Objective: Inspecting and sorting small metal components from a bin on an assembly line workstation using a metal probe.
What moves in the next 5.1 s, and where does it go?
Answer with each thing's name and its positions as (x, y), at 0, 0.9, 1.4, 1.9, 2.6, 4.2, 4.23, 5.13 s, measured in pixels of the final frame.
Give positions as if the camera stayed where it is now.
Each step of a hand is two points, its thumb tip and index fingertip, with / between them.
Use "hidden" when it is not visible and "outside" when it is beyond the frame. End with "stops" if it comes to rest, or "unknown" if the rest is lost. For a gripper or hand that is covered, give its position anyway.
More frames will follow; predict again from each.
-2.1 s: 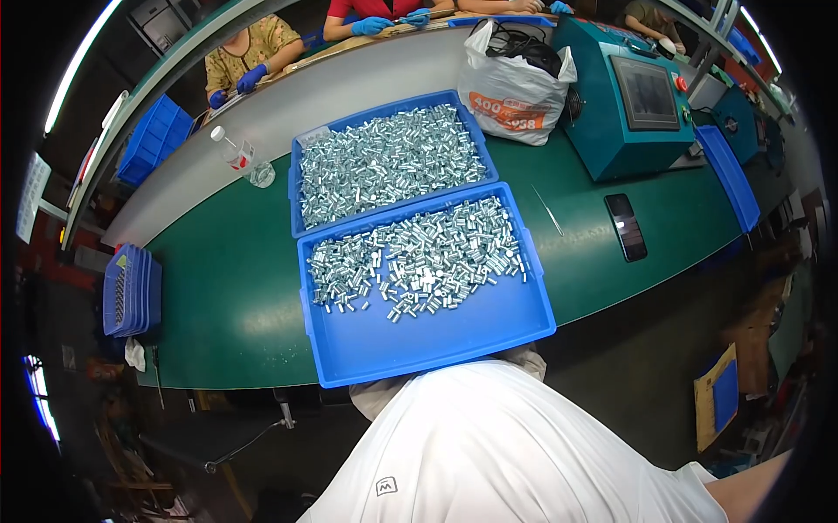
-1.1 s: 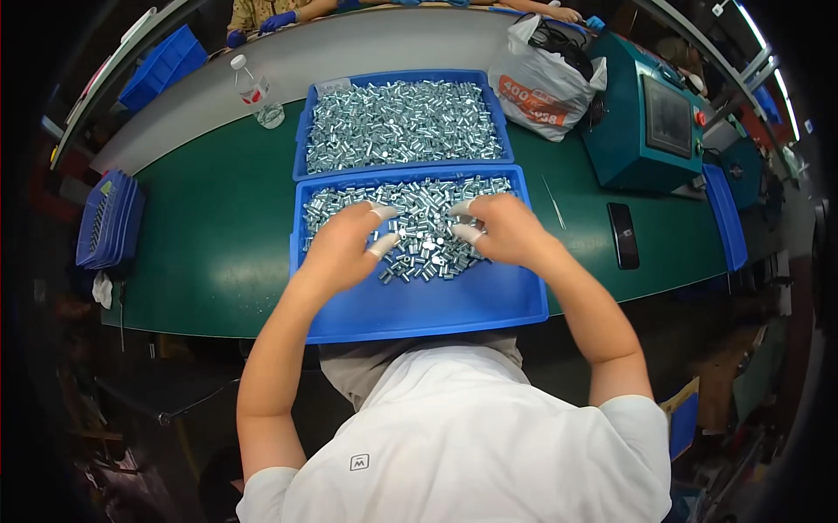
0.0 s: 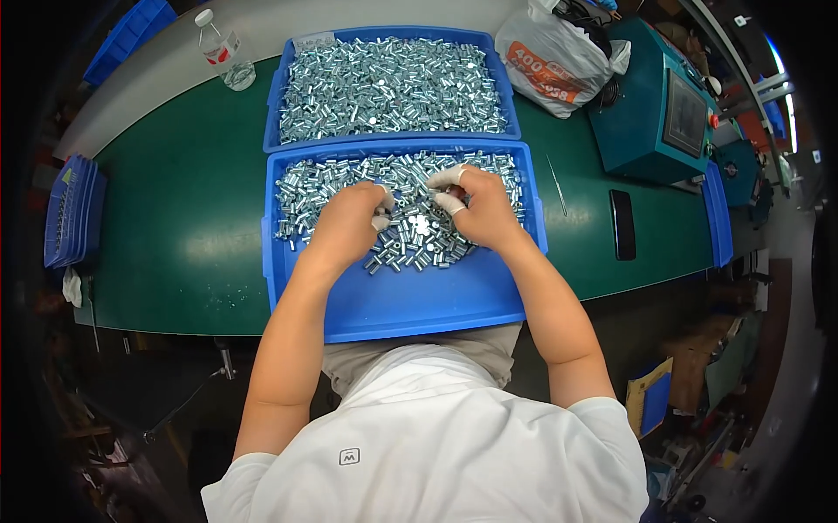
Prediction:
bunch of small silver metal sleeves: hidden hidden hidden (427, 224) (444, 257) (451, 273) (452, 273) (448, 324)
left hand: (381, 219)/(386, 206) (375, 215)/(378, 205) (382, 209)/(382, 202) (415, 227)/(416, 216) (440, 264)/(440, 249) (441, 275)/(451, 256) (440, 275)/(451, 255) (441, 328)/(444, 298)
right hand: (437, 198)/(428, 183) (436, 201)/(434, 190) (420, 200)/(418, 190) (437, 224)/(431, 213) (451, 263)/(446, 251) (455, 278)/(449, 266) (456, 278)/(450, 266) (452, 337)/(444, 321)

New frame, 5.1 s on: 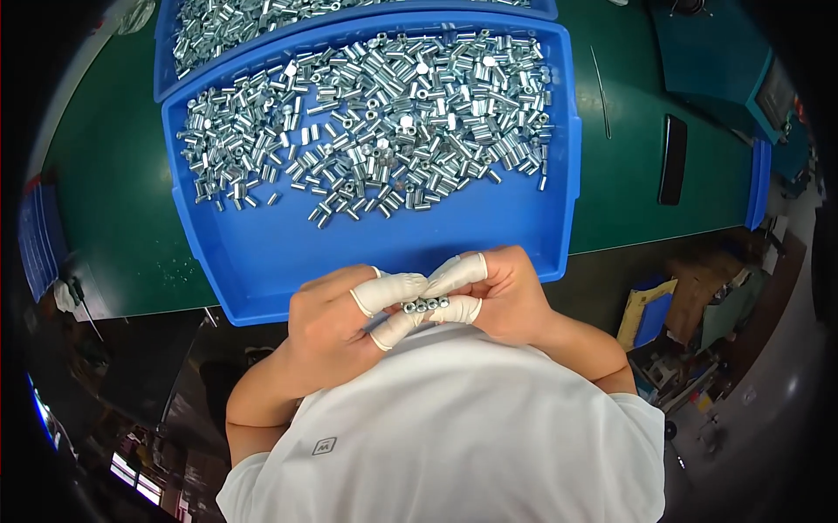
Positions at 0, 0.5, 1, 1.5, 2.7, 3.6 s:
bunch of small silver metal sleeves: (426, 305) (434, 334) (433, 340) (430, 342) (440, 344) hidden
left hand: (416, 309)/(417, 281) (414, 336)/(427, 312) (420, 343)/(431, 319) (425, 345)/(432, 320) (434, 350)/(439, 325) (411, 330)/(454, 307)
right hand: (432, 315)/(422, 294) (438, 336)/(429, 324) (438, 344)/(428, 330) (435, 349)/(427, 334) (440, 355)/(435, 337) (439, 328)/(435, 311)

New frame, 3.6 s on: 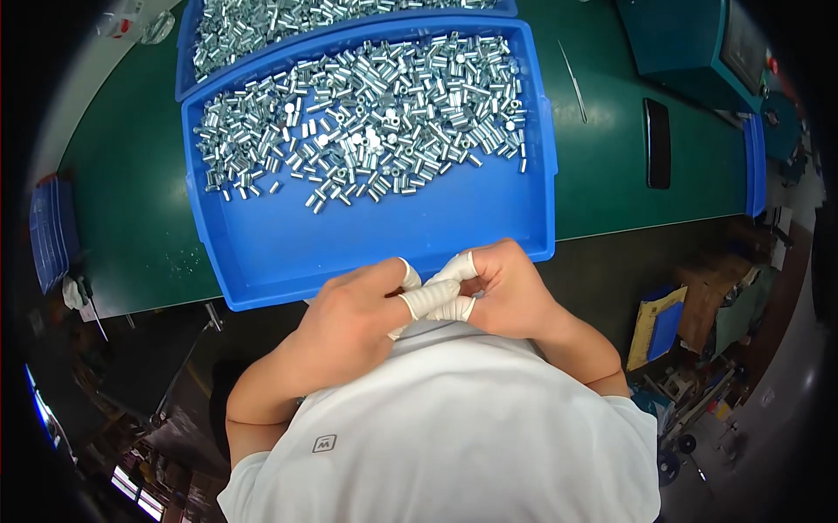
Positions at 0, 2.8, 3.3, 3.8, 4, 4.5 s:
left hand: (402, 313)/(443, 285) (334, 88)/(337, 74) (338, 131)/(350, 111) (296, 125)/(306, 109) (299, 134)/(313, 119) (326, 131)/(319, 125)

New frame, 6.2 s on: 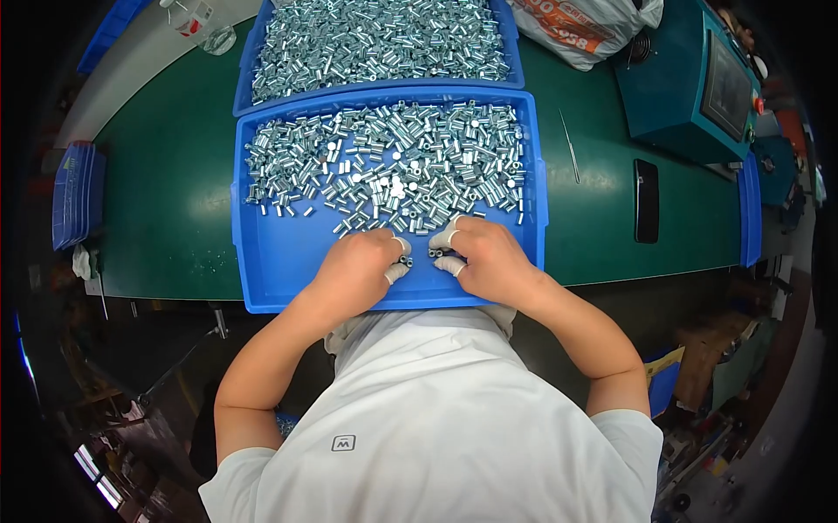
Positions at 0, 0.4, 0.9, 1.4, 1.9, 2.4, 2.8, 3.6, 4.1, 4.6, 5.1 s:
bunch of small silver metal sleeves: (420, 258) (421, 263) (425, 310) (424, 341) (422, 342) (426, 344) (423, 346) (424, 340) (424, 336) (424, 311) hidden
left hand: (400, 267)/(402, 252) (407, 268)/(404, 258) (410, 317)/(417, 306) (407, 346)/(417, 331) (408, 348)/(408, 333) (407, 353)/(414, 335) (402, 354)/(411, 336) (412, 346)/(414, 334) (413, 344)/(415, 333) (415, 317)/(417, 305) (348, 100)/(346, 76)
right hand: (440, 262)/(436, 246) (436, 264)/(433, 253) (440, 311)/(432, 301) (437, 342)/(429, 331) (434, 341)/(428, 330) (437, 346)/(431, 334) (435, 347)/(429, 334) (436, 345)/(429, 333) (432, 343)/(427, 329) (433, 316)/(430, 303) (455, 109)/(454, 81)

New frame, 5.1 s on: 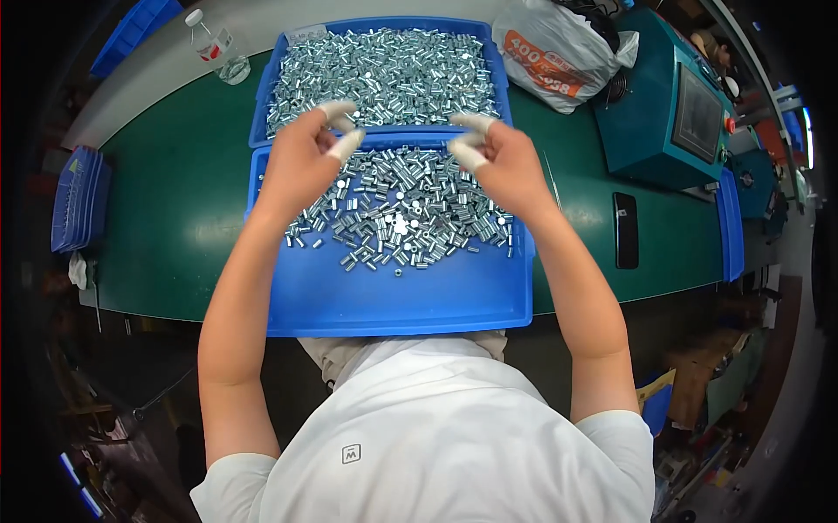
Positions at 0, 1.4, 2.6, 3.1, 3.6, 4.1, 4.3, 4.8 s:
left hand: (362, 142)/(360, 119) (337, 278)/(344, 262) (351, 279)/(346, 263) (337, 284)/(350, 275) (338, 284)/(347, 279) (331, 289)/(346, 282) (333, 291)/(345, 288) (329, 291)/(338, 289)
right hand: (455, 154)/(454, 129) (443, 289)/(430, 280) (425, 290)/(421, 278) (418, 279)/(412, 269) (414, 277)/(404, 270) (414, 286)/(404, 279) (408, 292)/(401, 285) (409, 298)/(403, 292)

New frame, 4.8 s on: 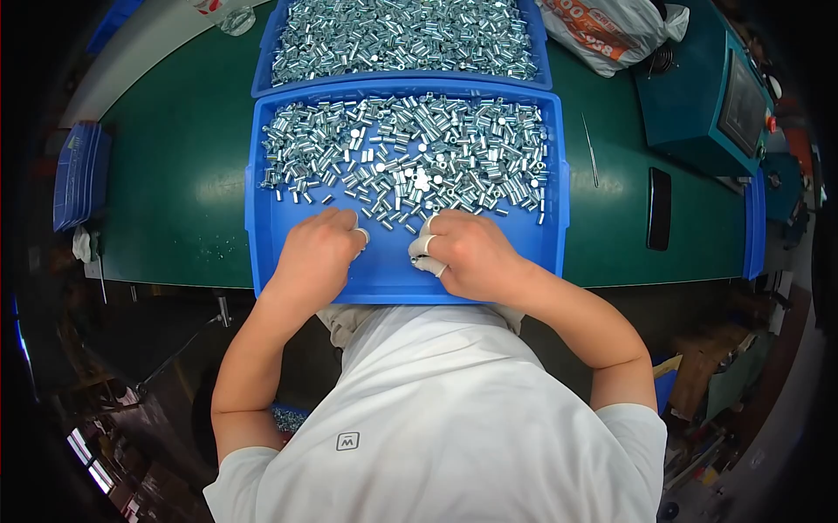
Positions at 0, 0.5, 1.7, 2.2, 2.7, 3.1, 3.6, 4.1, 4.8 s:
bunch of small silver metal sleeves: (416, 259) (437, 291) (440, 335) stops
left hand: (339, 252)/(348, 249) (427, 298)/(429, 287) (433, 343)/(433, 328) (433, 344)/(434, 328) (433, 344)/(431, 327) (432, 345)/(430, 328) (433, 345)/(429, 327) stops
right hand: (426, 260)/(421, 255) (446, 295)/(446, 288) (446, 338)/(447, 326) (447, 340)/(449, 327) (445, 340)/(448, 326) (443, 342)/(447, 327) (443, 341)/(448, 328) (446, 339)/(447, 326) (448, 336)/(449, 324)

